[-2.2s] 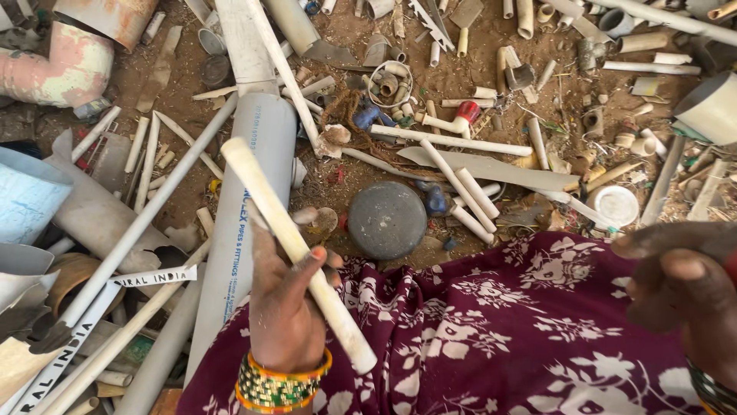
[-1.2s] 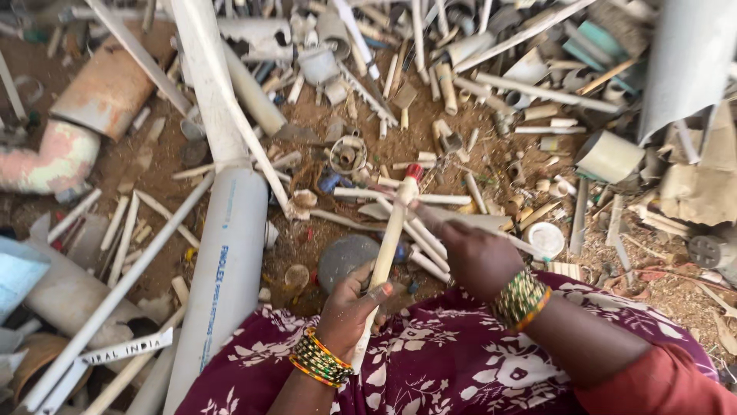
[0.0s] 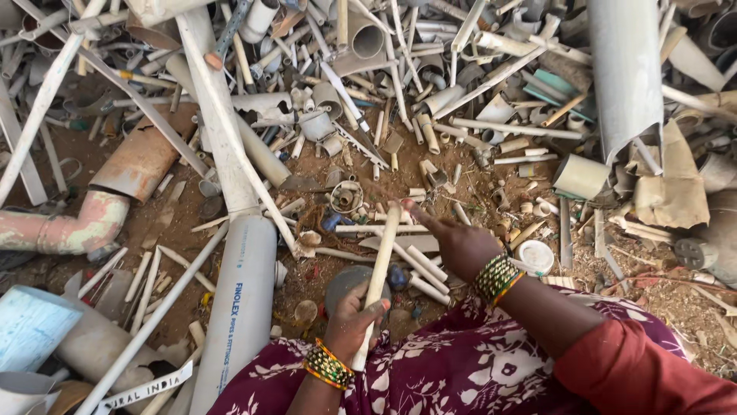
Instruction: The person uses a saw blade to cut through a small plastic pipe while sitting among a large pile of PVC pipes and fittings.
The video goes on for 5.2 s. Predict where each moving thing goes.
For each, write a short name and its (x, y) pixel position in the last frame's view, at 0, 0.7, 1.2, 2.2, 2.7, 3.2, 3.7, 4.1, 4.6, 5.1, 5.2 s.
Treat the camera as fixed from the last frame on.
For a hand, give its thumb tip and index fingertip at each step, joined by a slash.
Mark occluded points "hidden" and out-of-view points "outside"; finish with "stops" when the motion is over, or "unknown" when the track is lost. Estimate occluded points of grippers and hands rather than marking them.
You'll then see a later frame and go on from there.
short cream plastic pipe: (377, 286) (375, 279) (382, 281) (370, 279) (372, 277) (374, 285) (353, 274) (366, 286) (367, 288) (358, 280) (360, 281)
reddish saw blade: (412, 212) (412, 207) (411, 204) (380, 283) (399, 231) (422, 218) (401, 222) (404, 222) (396, 248) (373, 284) (396, 246)
left hand: (385, 303)/(381, 282) (381, 302)/(372, 274) (391, 307)/(377, 271) (378, 296)/(370, 279) (379, 303)/(365, 272) (383, 300)/(374, 274) (350, 288)/(350, 270) (365, 296)/(362, 274) (367, 298)/(364, 276) (362, 292)/(357, 272) (364, 294)/(357, 274)
right hand: (443, 235)/(415, 209) (429, 257)/(407, 235) (444, 235)/(420, 212) (417, 286)/(379, 270) (428, 248)/(397, 228) (449, 239)/(416, 210) (438, 244)/(407, 222) (440, 241)/(409, 219) (426, 280)/(406, 265) (414, 296)/(363, 282) (427, 268)/(415, 248)

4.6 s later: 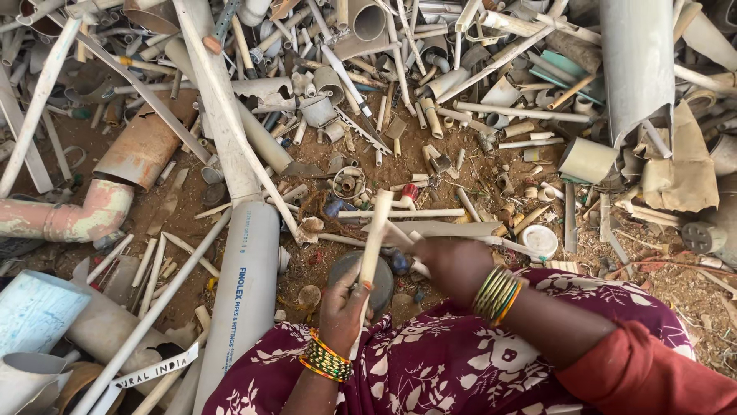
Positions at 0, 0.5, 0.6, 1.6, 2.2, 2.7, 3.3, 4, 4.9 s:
short cream plastic pipe: (367, 274) (359, 266) (361, 266) (365, 274) (363, 284) (358, 293) (406, 253) (390, 244) (399, 244)
reddish saw blade: (397, 234) (373, 270) (397, 231) (363, 260) (413, 215) (389, 218) (484, 161) hidden hidden
left hand: (368, 284)/(365, 262) (363, 278)/(358, 258) (364, 280)/(357, 260) (364, 278)/(372, 262) (364, 287)/(367, 263) (355, 287)/(360, 257) (386, 294)/(392, 277) (381, 296)/(373, 270) (369, 301)/(364, 266)
right hand: (428, 266)/(408, 250) (415, 282)/(363, 268) (428, 254)/(416, 234) (414, 268)/(390, 261) (424, 236)/(412, 226) (425, 245)/(400, 208) (464, 189)/(467, 161) (435, 271)/(407, 251) (427, 259)/(403, 230)

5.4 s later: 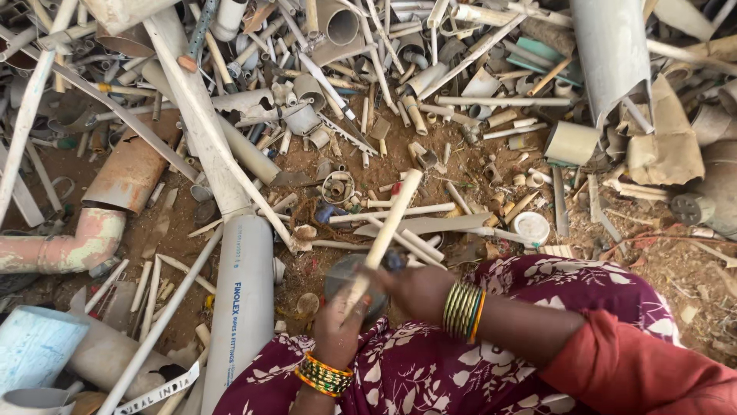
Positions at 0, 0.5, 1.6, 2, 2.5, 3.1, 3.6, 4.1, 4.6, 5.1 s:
short cream plastic pipe: (379, 248) (382, 242) (375, 254) (378, 249) (385, 243) (382, 253) (383, 255) (382, 262) (378, 260) (381, 280)
reddish saw blade: (366, 272) (352, 283) (396, 165) (391, 188) (343, 289) (387, 192) (401, 167) (399, 181) (383, 230) (385, 192)
left hand: (366, 300)/(358, 274) (364, 292)/(370, 282) (346, 292)/(366, 275) (347, 293)/(362, 287) (376, 307)/(375, 293) (378, 311)/(370, 272) (374, 315)/(368, 277) (378, 315)/(372, 279) (365, 319)/(372, 281) (378, 316)/(374, 286)
right hand: (398, 287)/(367, 267) (390, 291)/(363, 267) (418, 204)/(410, 168) (410, 211)/(398, 182) (385, 292)/(370, 273) (408, 221)/(400, 197) (419, 201)/(419, 177) (412, 207)/(406, 182) (400, 254)/(377, 227) (404, 214)/(400, 194)

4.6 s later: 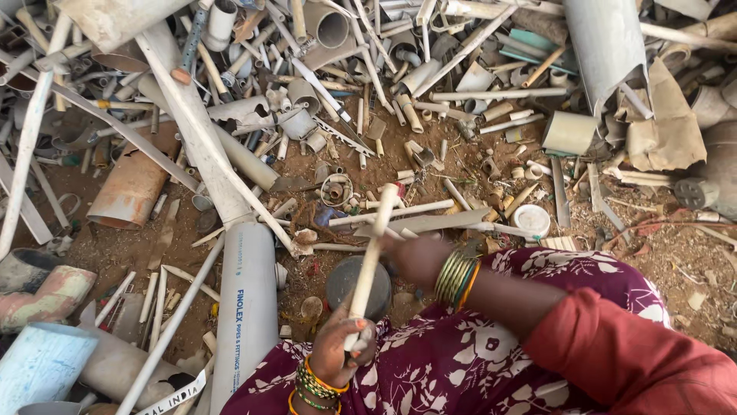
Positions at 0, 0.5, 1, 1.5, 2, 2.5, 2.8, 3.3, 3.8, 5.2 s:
short cream plastic pipe: (370, 265) (375, 285) (374, 263) (374, 265) (370, 270) (370, 269) (368, 256) (372, 260) (377, 272) (372, 269)
reddish saw blade: (374, 235) (373, 198) (384, 182) (384, 186) (382, 194) (387, 207) (375, 232) (384, 201) (391, 181) (378, 191)
left hand: (359, 324)/(366, 286) (373, 320)/(369, 291) (371, 320)/(365, 292) (367, 319)/(355, 296) (360, 315)/(351, 290) (358, 313)/(348, 295) (366, 309)/(360, 291) (370, 310)/(356, 284) (374, 309)/(371, 289) (371, 315)/(354, 292)
right hand: (392, 258)/(368, 232) (393, 218)/(389, 199) (394, 219)/(396, 206) (398, 207)/(398, 189) (399, 230)/(390, 197) (396, 234)/(391, 216) (386, 246)/(372, 222) (395, 235)/(392, 212) (400, 211)/(395, 184) (395, 220)/(392, 195)

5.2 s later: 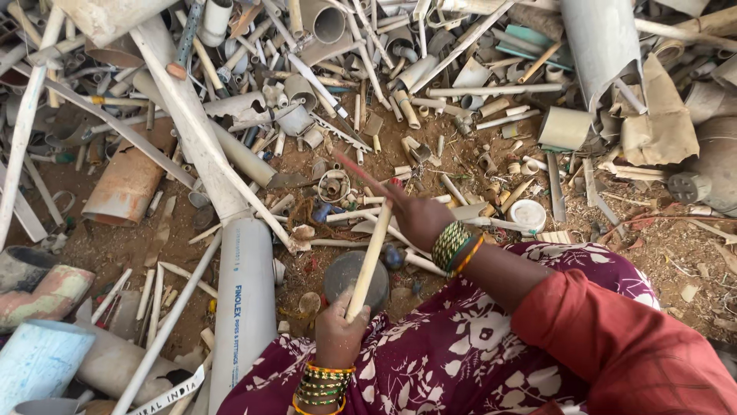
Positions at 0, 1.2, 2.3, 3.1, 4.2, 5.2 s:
short cream plastic pipe: (368, 263) (366, 245) (369, 256) (362, 248) (372, 260) (366, 263)
reddish saw blade: (374, 184) (331, 268) (387, 181) (368, 209) (369, 203) (370, 224)
left hand: (367, 308)/(351, 286) (360, 305)/(359, 278) (362, 298)/(347, 281) (343, 296)/(334, 274) (370, 304)/(367, 288) (364, 305)/(360, 283)
right hand: (391, 213)/(388, 189) (379, 289)/(352, 261) (398, 211)/(390, 189) (386, 240)/(379, 206) (390, 235)/(385, 220) (392, 249)/(371, 219)

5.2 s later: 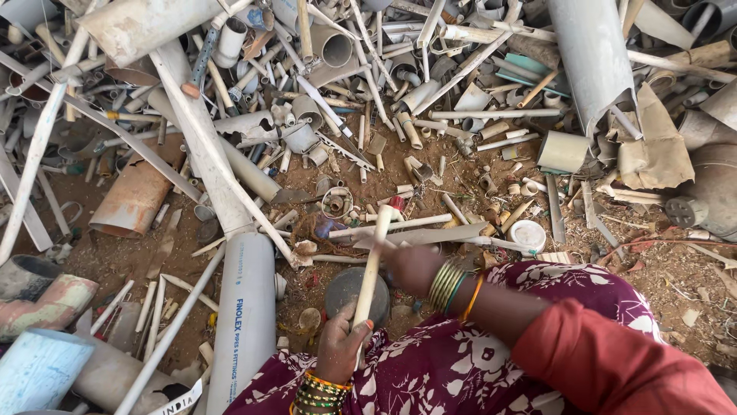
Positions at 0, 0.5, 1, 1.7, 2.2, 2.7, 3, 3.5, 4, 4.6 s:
short cream plastic pipe: (370, 280) (341, 275) (369, 288) (311, 288) (356, 259) (374, 230) (380, 229) (380, 230) (381, 237) (392, 235)
reddish saw blade: (374, 242) (427, 205) (369, 239) (338, 282) (334, 273) (397, 212) (366, 247) (402, 217) (410, 170) (392, 247)
left hand: (368, 323)/(363, 301) (350, 303)/(344, 284) (350, 320)/(361, 288) (349, 302)/(341, 285) (356, 295)/(345, 274) (368, 270)/(358, 258) (370, 270)/(364, 264) (374, 269)/(366, 254) (378, 273)/(370, 265) (383, 275)/(375, 267)
right hand: (395, 267)/(376, 238) (410, 223)/(402, 190) (390, 253)/(380, 236) (355, 308)/(356, 284) (383, 285)/(350, 265) (411, 235)/(389, 212) (406, 260)/(379, 239) (414, 227)/(390, 204) (425, 206)/(412, 182) (415, 249)/(393, 231)

